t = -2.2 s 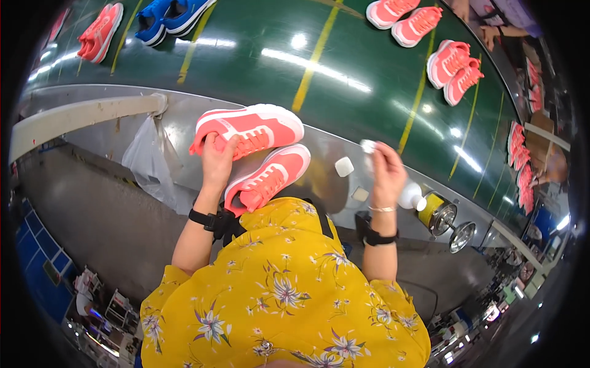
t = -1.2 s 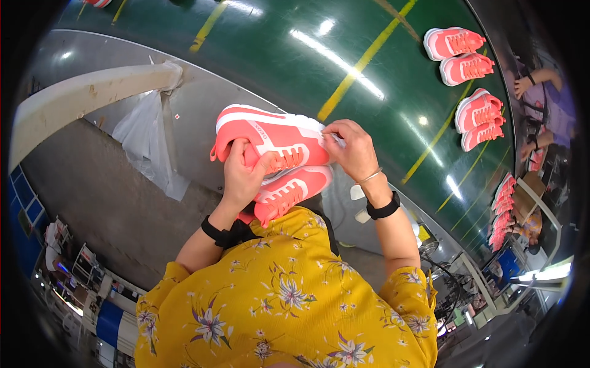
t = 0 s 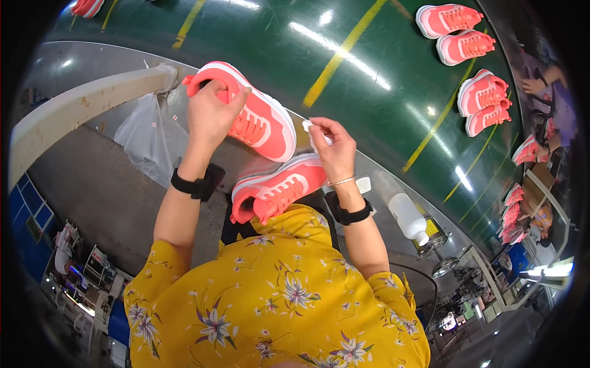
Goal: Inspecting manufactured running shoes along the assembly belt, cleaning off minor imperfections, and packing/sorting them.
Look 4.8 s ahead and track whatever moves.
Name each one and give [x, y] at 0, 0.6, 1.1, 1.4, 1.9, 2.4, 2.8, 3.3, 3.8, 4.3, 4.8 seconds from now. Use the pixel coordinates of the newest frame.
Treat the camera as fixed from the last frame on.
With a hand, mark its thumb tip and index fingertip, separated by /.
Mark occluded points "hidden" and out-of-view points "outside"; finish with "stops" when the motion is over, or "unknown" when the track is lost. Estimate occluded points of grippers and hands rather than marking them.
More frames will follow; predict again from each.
small white wiping cloth: [313, 132] [293, 125] [298, 138] [294, 126] [298, 133] [288, 120] [290, 123] [296, 134] [292, 135] [286, 124] [290, 132]
right hand: [313, 128]/[313, 121] [285, 121]/[287, 117] [291, 132]/[294, 129] [286, 124]/[289, 120] [293, 127]/[293, 123] [284, 116]/[285, 112] [286, 118]/[286, 115] [292, 130]/[293, 122] [287, 126]/[289, 120] [284, 120]/[286, 114] [291, 133]/[291, 128]

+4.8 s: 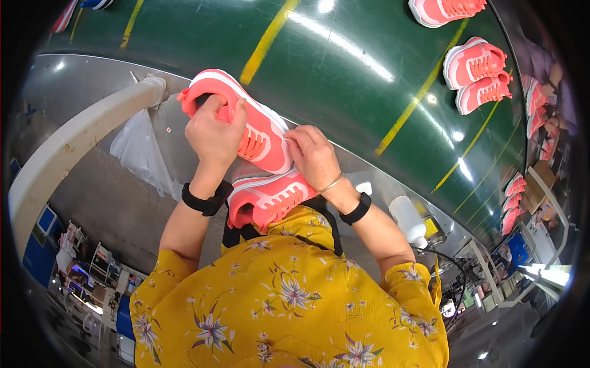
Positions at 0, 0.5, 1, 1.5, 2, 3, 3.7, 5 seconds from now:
small white wiping cloth: [289, 140] [286, 131] [293, 147] [287, 134] [290, 145] [279, 128] [283, 133] [296, 147]
right hand: [290, 141]/[289, 136] [284, 127]/[286, 121] [290, 137]/[292, 135] [284, 122]/[286, 119] [287, 133]/[289, 128] [278, 124]/[282, 122] [277, 123]/[283, 120] [289, 138]/[294, 133]

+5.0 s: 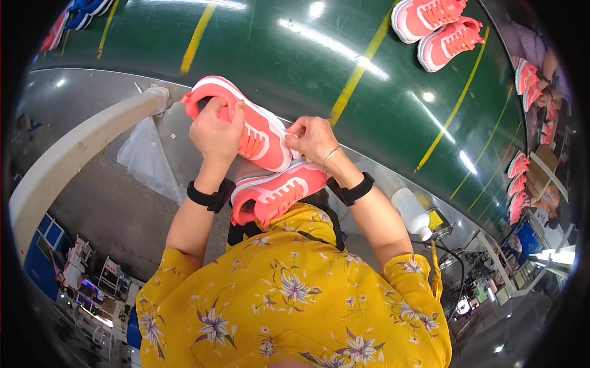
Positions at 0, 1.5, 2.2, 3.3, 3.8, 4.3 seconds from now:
coral running shoe with white sole: [243, 124] [339, 164] [343, 165] [346, 165] [345, 166] [341, 170]
small white wiping cloth: [293, 145] [371, 206] [367, 215] [377, 200] [370, 213] [380, 221]
left hand: [242, 102]/[230, 106] [346, 134]/[330, 133] [363, 147]/[347, 136] [363, 148]/[349, 141] [364, 149]/[349, 139] [359, 152]/[344, 142]
right hand: [286, 137]/[291, 132] [364, 185]/[361, 178] [348, 196]/[352, 193] [355, 182]/[358, 179] [349, 196]/[352, 194] [373, 209]/[383, 202]

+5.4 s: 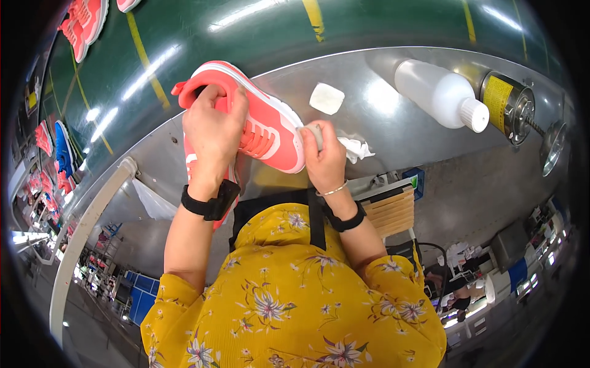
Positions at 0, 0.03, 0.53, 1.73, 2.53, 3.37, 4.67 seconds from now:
beige rubber cleaning block: [314, 137] [315, 138] [312, 137] [309, 131] [312, 135] [304, 120] [304, 119]
right hand: [305, 133]/[310, 128] [305, 135]/[311, 130] [300, 130]/[308, 128] [299, 127]/[309, 126] [299, 127]/[310, 125] [294, 116]/[306, 115] [293, 116]/[307, 113]

